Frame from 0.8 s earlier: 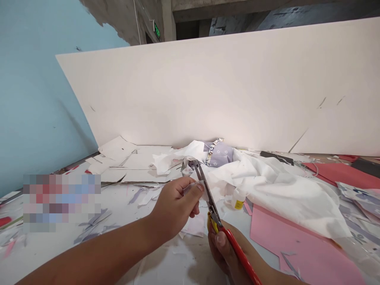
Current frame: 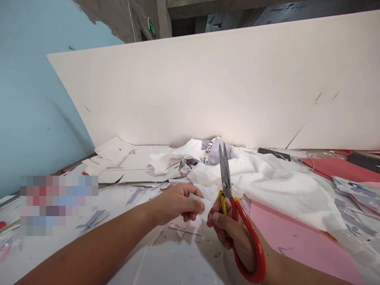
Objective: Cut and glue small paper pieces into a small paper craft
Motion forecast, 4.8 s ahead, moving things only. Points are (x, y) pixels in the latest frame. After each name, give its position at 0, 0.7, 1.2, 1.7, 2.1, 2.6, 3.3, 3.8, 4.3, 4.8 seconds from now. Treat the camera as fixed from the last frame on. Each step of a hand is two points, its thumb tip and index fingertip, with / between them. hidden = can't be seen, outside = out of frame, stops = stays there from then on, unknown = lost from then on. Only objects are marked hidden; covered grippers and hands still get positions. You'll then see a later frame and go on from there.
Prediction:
red and yellow scissors: (230, 201) (235, 204) (236, 207) (220, 216) (228, 207) (221, 218) (218, 219) (221, 217) (222, 217) (223, 219)
small white paper piece: (201, 206) (207, 214) (203, 224) (198, 235) (193, 222) (200, 182) (203, 176) (207, 182) (209, 190) (210, 192)
left hand: (205, 210)/(201, 207) (209, 224)/(204, 215) (201, 225)/(203, 230) (206, 241)/(198, 235) (190, 216)/(182, 217) (196, 176)/(191, 182) (202, 174)/(197, 182) (205, 177)/(199, 186) (210, 182)/(203, 191) (210, 184)/(205, 192)
right hand: (212, 213)/(214, 217) (216, 209)/(219, 216) (214, 217)/(219, 218) (204, 231)/(208, 228) (211, 210)/(208, 212) (213, 229)/(204, 219) (206, 239)/(212, 233) (219, 240)/(202, 226) (219, 232)/(204, 226) (217, 226)/(213, 237)

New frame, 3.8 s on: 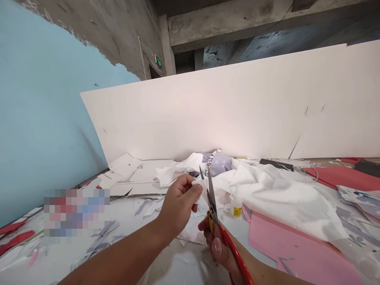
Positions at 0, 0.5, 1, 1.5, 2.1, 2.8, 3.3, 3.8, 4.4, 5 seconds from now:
small white paper piece: (201, 188) (203, 195) (204, 197) (204, 200) (204, 201) (202, 200) (201, 198) (198, 198) (200, 198) (201, 200)
left hand: (200, 185)/(195, 192) (203, 188)/(198, 196) (204, 190)/(199, 197) (203, 192)/(201, 198) (202, 193)/(200, 200) (199, 191)/(197, 198) (198, 190)/(195, 200) (196, 189)/(189, 201) (201, 192)/(193, 205) (200, 191)/(193, 203)
right hand: (211, 236)/(200, 232) (210, 230)/(202, 231) (209, 224)/(209, 239) (208, 227)/(202, 234) (208, 228)/(210, 249) unknown

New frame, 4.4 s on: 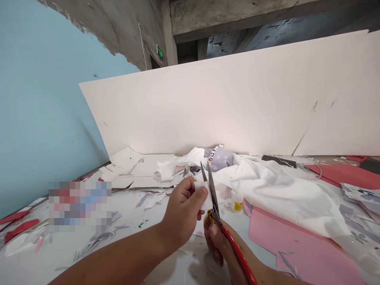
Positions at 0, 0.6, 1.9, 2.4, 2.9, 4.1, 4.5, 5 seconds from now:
small white paper piece: (202, 192) (203, 195) (192, 206) (195, 216) (194, 222) (189, 221) stops
left hand: (204, 187)/(196, 199) (203, 185)/(196, 197) (191, 206)/(189, 207) (196, 219)/(200, 219) (196, 220)/(197, 220) (179, 244)/(190, 226) (177, 240)/(189, 226) (177, 240)/(188, 226)
right hand: (213, 221)/(208, 241) (207, 223)/(215, 248) (210, 216)/(227, 233) (217, 233)/(236, 243) unknown

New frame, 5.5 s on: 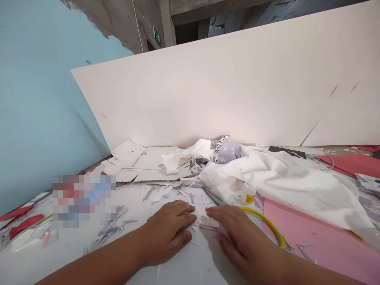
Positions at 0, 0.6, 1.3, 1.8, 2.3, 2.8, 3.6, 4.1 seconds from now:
small white paper piece: (201, 216) (201, 216) (201, 216) (201, 216) (195, 218) (204, 224) (191, 209) (180, 198)
left hand: (188, 234)/(200, 220) (188, 234)/(201, 222) (188, 234)/(200, 222) (189, 233)/(200, 223) (199, 232)/(200, 212) (206, 225)/(201, 229) (187, 207)/(183, 210) (182, 199)/(180, 198)
right hand: (222, 235)/(207, 219) (219, 235)/(206, 233) (219, 218)/(215, 218) (218, 218)/(220, 231) (213, 221)/(205, 219) (213, 230)/(207, 221) (248, 232)/(246, 223) unknown

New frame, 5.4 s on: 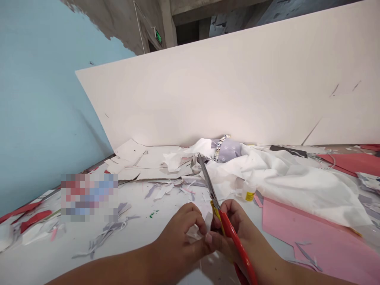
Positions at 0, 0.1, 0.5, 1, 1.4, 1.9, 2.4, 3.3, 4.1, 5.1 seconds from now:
red and yellow scissors: (218, 211) (220, 209) (216, 211) (217, 205) (225, 194) (221, 202) (232, 209) (229, 200) (225, 204) (234, 202)
small white paper piece: (201, 229) (202, 233) (204, 234) (208, 223) (191, 204) (189, 197) (191, 201) (191, 202) (192, 203) (218, 164)
left hand: (212, 240)/(203, 240) (213, 243)/(207, 241) (206, 228)/(200, 224) (210, 223)/(203, 219) (189, 195)/(184, 202) (186, 195)/(180, 195) (188, 198)/(183, 201) (188, 201)/(183, 203) (189, 199)/(184, 202) (216, 163)/(210, 169)
right hand: (205, 237)/(225, 221) (207, 230)/(226, 219) (208, 235)/(222, 219) (217, 225)/(224, 207) (219, 210)/(221, 202) (224, 202)/(228, 207) (220, 217)/(233, 214) (225, 214)/(220, 222) (235, 216)/(207, 213) unknown

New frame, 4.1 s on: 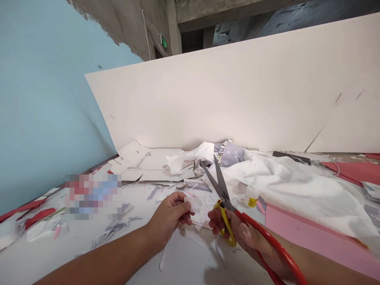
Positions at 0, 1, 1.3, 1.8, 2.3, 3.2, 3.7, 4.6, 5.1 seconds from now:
red and yellow scissors: (229, 208) (236, 206) (239, 206) (238, 204) (240, 205) (240, 206) (242, 206) (237, 208) (236, 206)
small white paper piece: (195, 206) (224, 169) (226, 172) (227, 176) (226, 175) (225, 173) (224, 172) (218, 170) (216, 172)
left hand: (192, 202)/(187, 205) (221, 167)/(214, 173) (222, 173)/(216, 177) (223, 176)/(217, 180) (223, 176)/(217, 181) (223, 174)/(216, 180) (222, 173)/(215, 179) (217, 170)/(210, 175) (218, 172)/(216, 178)

